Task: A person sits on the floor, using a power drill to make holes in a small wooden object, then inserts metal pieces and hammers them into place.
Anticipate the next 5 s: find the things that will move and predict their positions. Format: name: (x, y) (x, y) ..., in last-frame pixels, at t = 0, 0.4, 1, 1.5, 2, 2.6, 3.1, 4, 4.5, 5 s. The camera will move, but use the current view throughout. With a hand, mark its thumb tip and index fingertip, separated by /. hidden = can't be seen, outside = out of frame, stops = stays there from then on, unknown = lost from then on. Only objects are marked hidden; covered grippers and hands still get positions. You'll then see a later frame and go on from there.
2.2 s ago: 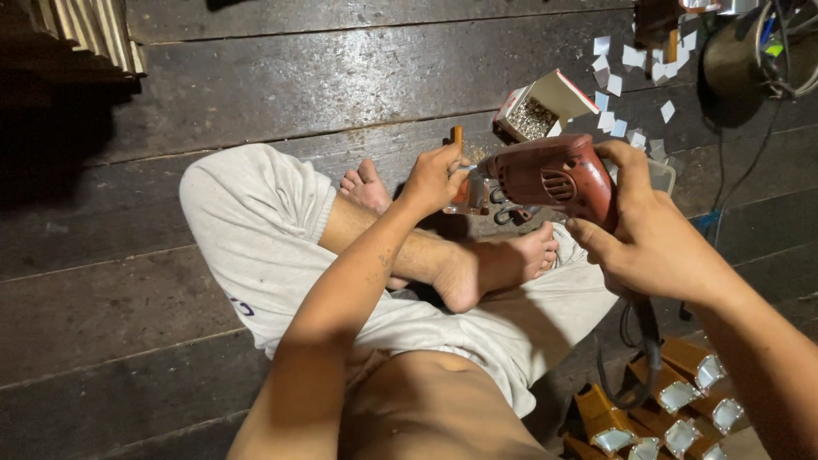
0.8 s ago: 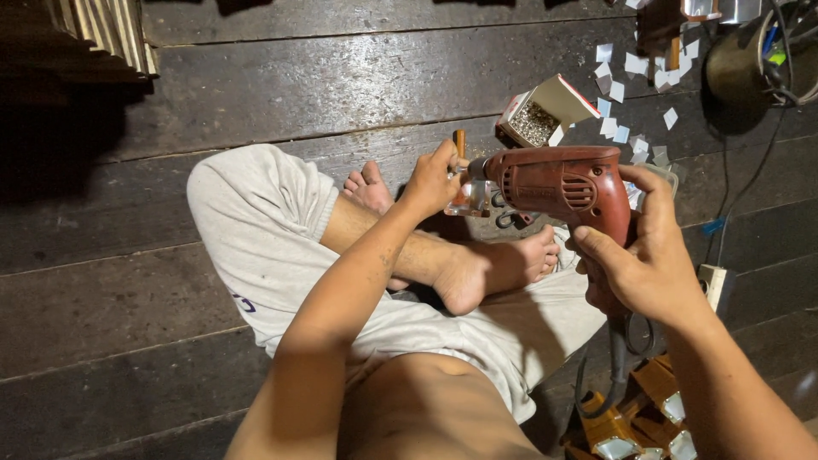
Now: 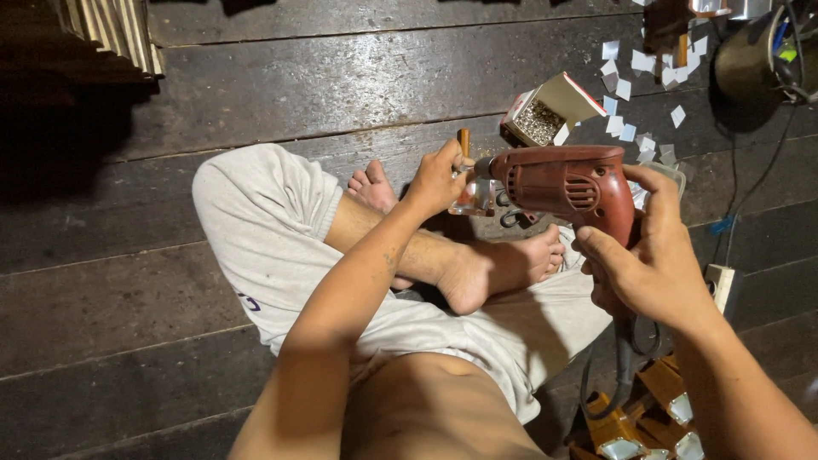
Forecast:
red power drill: (571, 188) (572, 188) (570, 187) (558, 184) (553, 184) (713, 366) (590, 367) (618, 349) stops
left hand: (459, 175)/(456, 168) (458, 177)/(455, 168) (459, 176)/(456, 170) (455, 178)/(455, 170) (450, 176)/(452, 171) (471, 177)/(468, 169) (475, 178)/(468, 174) stops
right hand: (588, 232)/(624, 170) (587, 234)/(625, 172) (584, 233)/(621, 174) (573, 229)/(606, 169) (568, 230)/(597, 169) (707, 409)/(734, 384) (594, 392)/(583, 383) (572, 145)/(577, 133) (542, 126)/(537, 121) (548, 113)/(551, 109)

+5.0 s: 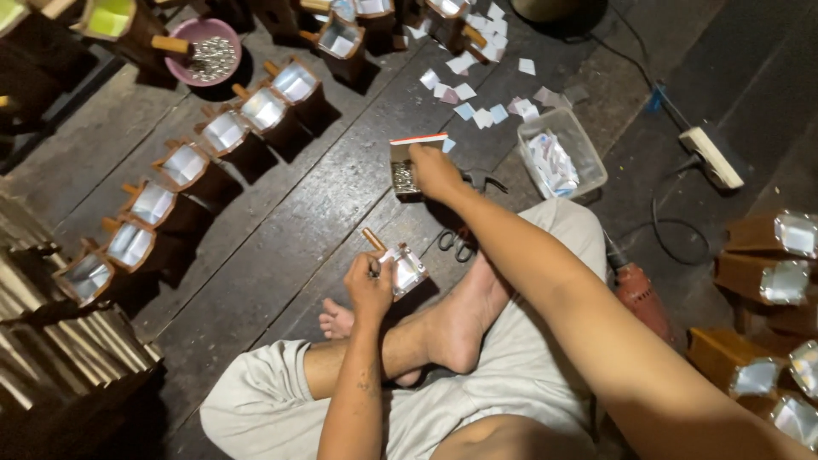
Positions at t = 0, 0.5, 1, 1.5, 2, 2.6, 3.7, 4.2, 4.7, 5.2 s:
claw hammer with red and black handle: (470, 204) (470, 204) (470, 204) (470, 204) (470, 204) (482, 204) (422, 249) (419, 256) (453, 213) (463, 203)
right hand: (415, 167)/(415, 163) (403, 185)/(408, 180) (397, 240)/(390, 234) (393, 242)/(393, 242) (395, 244)/(396, 230) (462, 206)/(472, 209) (430, 281)/(421, 253) (431, 282)/(417, 252) (451, 239)/(445, 207) (451, 189)/(448, 176)

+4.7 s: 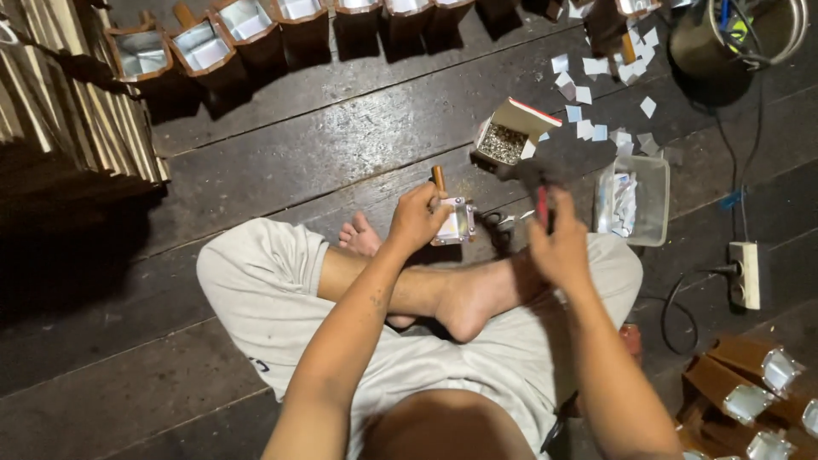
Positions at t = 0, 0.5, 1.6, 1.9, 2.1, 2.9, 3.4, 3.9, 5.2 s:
claw hammer with red and black handle: (541, 201) (537, 197) (541, 219) (541, 219) (541, 219) (541, 219) (560, 205) (488, 227) (553, 208)
left hand: (448, 212)/(433, 211) (443, 206)/(432, 206) (442, 207)/(430, 201) (441, 206)/(426, 202) (442, 206)/(427, 204) (441, 208)/(427, 209) (441, 208)/(429, 213) (442, 210)/(429, 209) (425, 213)/(418, 210)
right hand: (530, 223)/(542, 191) (535, 178)/(538, 164) (461, 192)/(459, 186) (450, 199)/(451, 195) (449, 196)/(449, 197) (472, 187)/(483, 181) (535, 228)/(558, 195) (480, 250)/(485, 221) (542, 200)/(557, 190)

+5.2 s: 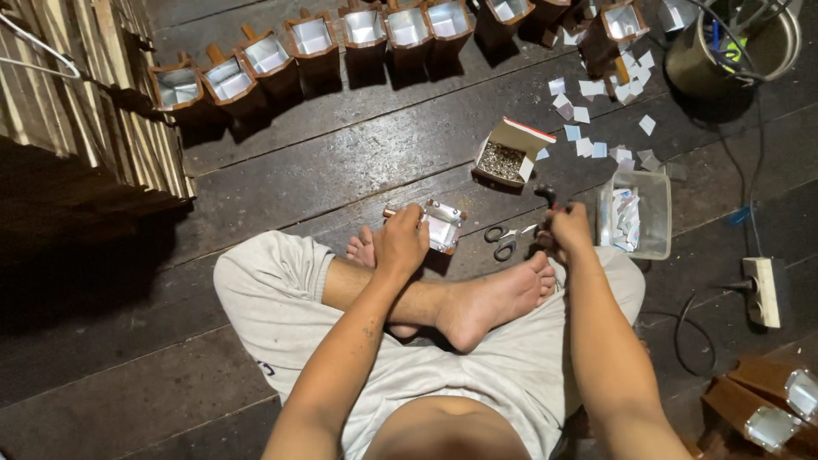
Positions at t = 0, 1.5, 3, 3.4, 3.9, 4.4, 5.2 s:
wooden box with peg and metal lining: (440, 230) (500, 216) (751, 341) stops
wooden box with peg and metal lining: (613, 36) (613, 36) (613, 36) (623, 13) (626, 48) (459, 192) (435, 218)
left hand: (425, 224)/(419, 221) (496, 253)/(482, 218) (430, 84)/(434, 54) (455, 179)/(455, 164) (441, 172)/(438, 153) (437, 198)/(423, 164) (420, 217)/(421, 192)
right hand: (542, 213)/(558, 203) (517, 223)/(532, 217) (695, 256)/(719, 255) (603, 54)/(624, 25) (612, 69)/(624, 66) (449, 213)/(452, 218) (608, 179)/(614, 168)

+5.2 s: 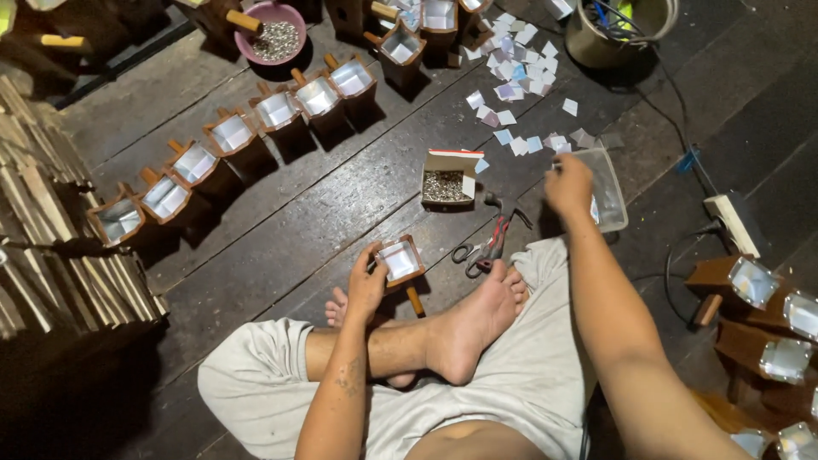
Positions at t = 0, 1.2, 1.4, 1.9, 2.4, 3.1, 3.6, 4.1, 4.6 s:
small thin metal strip: hidden (488, 171) (414, 225) (404, 240) (405, 241) stops
left hand: (383, 266)/(379, 242) (395, 264)/(388, 238) (396, 261)/(381, 231) (398, 244)/(401, 233) (399, 246)/(402, 241) (396, 242)/(399, 238) stops
right hand: (551, 172)/(553, 161) (502, 180)/(503, 175) (431, 229)/(432, 228) (416, 238)/(412, 234) (415, 240)/(410, 235) (410, 250)/(410, 242) (407, 246)/(408, 242) (414, 250)/(406, 243) (417, 250)/(412, 245)

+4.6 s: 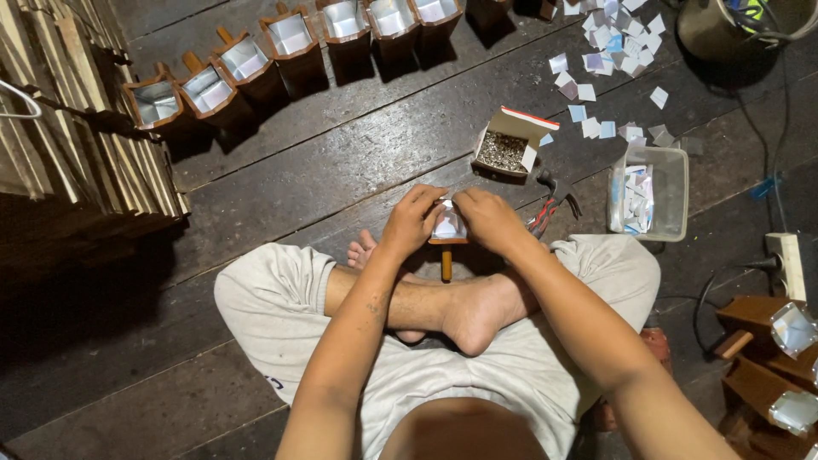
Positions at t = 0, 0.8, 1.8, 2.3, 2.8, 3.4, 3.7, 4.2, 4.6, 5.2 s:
red power drill: (654, 348) (654, 348) (654, 348) (654, 348) (664, 381) (785, 389) (612, 278) (189, 152) (223, 153) (227, 189)
left hand: (444, 205)/(449, 192) (444, 212)/(446, 209) (456, 209)/(461, 191) stops
right hand: (462, 212)/(457, 206) (461, 210)/(463, 209) (463, 207)/(463, 203) (648, 287)/(668, 282) (642, 378)/(650, 395) (748, 406)/(788, 392) (704, 319)/(765, 252) (566, 238)/(585, 167) (559, 237)/(575, 170) (549, 241)/(564, 172)

